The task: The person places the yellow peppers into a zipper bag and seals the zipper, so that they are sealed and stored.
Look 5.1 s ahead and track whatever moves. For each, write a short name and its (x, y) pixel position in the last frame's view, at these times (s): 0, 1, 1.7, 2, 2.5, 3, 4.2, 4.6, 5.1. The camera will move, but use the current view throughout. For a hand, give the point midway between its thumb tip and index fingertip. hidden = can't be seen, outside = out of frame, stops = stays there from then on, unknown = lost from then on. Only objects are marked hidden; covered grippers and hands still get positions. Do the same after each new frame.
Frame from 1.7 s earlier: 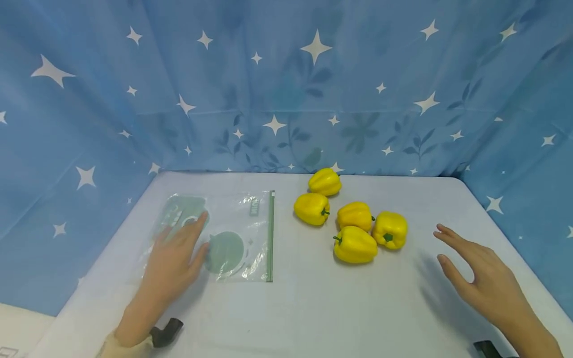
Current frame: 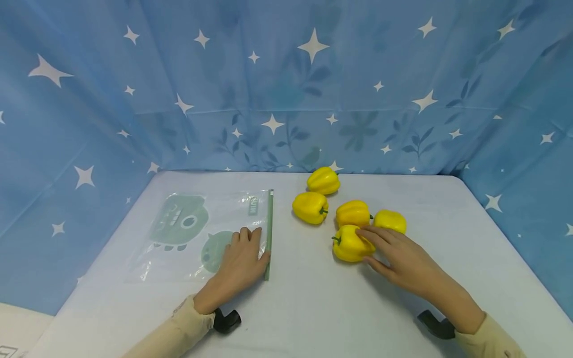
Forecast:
yellow bell pepper: (354, 244) (343, 247) (311, 244) (298, 239) (288, 236) (285, 241) (284, 244) (280, 242) (274, 233)
left hand: (267, 242) (267, 255) (272, 257) (271, 250) (266, 241) (261, 240) (260, 251) (258, 245) (259, 250)
right hand: (365, 247) (350, 249) (319, 245) (306, 240) (294, 235) (293, 241) (292, 243) (289, 241) (281, 233)

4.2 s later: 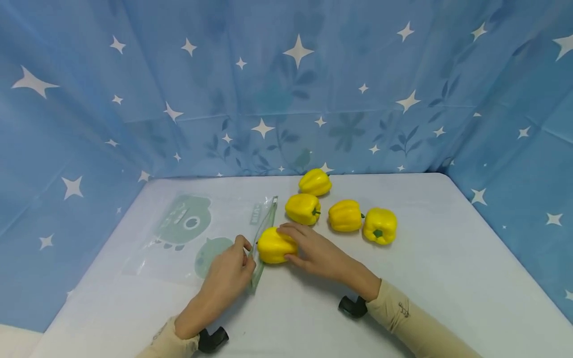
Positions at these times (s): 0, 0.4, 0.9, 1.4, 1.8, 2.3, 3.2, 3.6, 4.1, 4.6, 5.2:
clear zipper bag with green print: (206, 238) (206, 236) (205, 235) (205, 232) (205, 232) (208, 234) (207, 242) (204, 242) (197, 247) stops
yellow bell pepper: (278, 246) (272, 243) (266, 234) (266, 232) (267, 233) (269, 231) (261, 225) (255, 222) (245, 221) (237, 223) (237, 223)
left hand: (254, 254) (251, 248) (252, 253) (241, 251) (243, 246) (247, 242) (253, 247) (253, 250) (248, 248) stops
right hand: (285, 245) (282, 243) (274, 235) (272, 232) (272, 233) (275, 230) (271, 226) (267, 225) (267, 224) (294, 202) (305, 204)

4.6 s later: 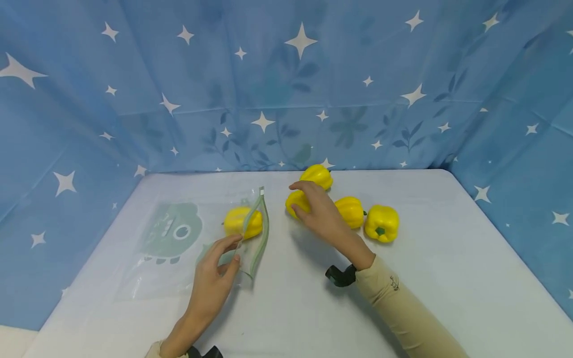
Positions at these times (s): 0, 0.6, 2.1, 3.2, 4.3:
yellow bell pepper: (301, 205) (302, 206) (289, 204) (260, 238) (244, 242)
right hand: (295, 199) (306, 201) (298, 200) (270, 232) (257, 237)

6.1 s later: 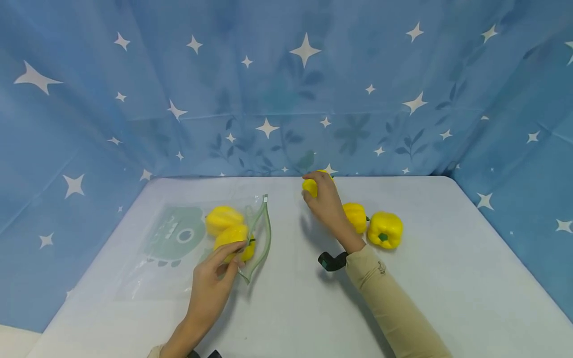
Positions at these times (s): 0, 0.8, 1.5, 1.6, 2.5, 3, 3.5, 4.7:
yellow bell pepper: (315, 184) (317, 186) (313, 188) (313, 188) (309, 193) (303, 193) (288, 209) (261, 244)
right hand: (309, 186) (323, 183) (318, 179) (316, 181) (315, 189) (312, 192) (302, 208) (272, 240)

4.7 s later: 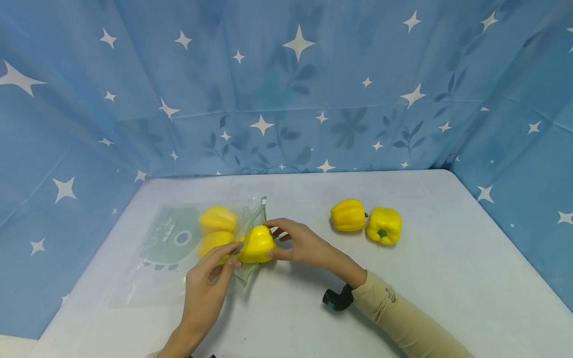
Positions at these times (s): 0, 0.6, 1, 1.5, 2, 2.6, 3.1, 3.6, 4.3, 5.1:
yellow bell pepper: (257, 245) (241, 248) (236, 246) (239, 246) (234, 246) (228, 251) (234, 247) stops
left hand: (242, 252) (245, 254) (247, 255) (249, 257) (249, 257) (250, 259) (250, 259) (251, 258) (252, 260) (244, 262)
right hand: (269, 240) (259, 243) (257, 243) (257, 245) (256, 246) (251, 252) (255, 253) (281, 236) (317, 212) (342, 207)

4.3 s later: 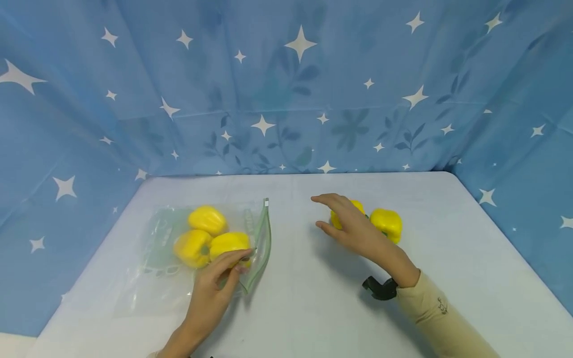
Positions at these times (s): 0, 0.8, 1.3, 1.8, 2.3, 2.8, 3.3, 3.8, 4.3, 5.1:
clear zipper bag with green print: (194, 255) (193, 255) (197, 252) (204, 250) (204, 250) (204, 250) (207, 251) stops
yellow bell pepper: (347, 215) (347, 218) (347, 218) (346, 218) (329, 228) (306, 241) (293, 248) (285, 246) (277, 251) (275, 253)
right hand: (318, 213) (343, 209) (348, 217) (349, 217) (331, 228) (309, 240) (296, 246) (289, 246) (284, 254) (284, 254)

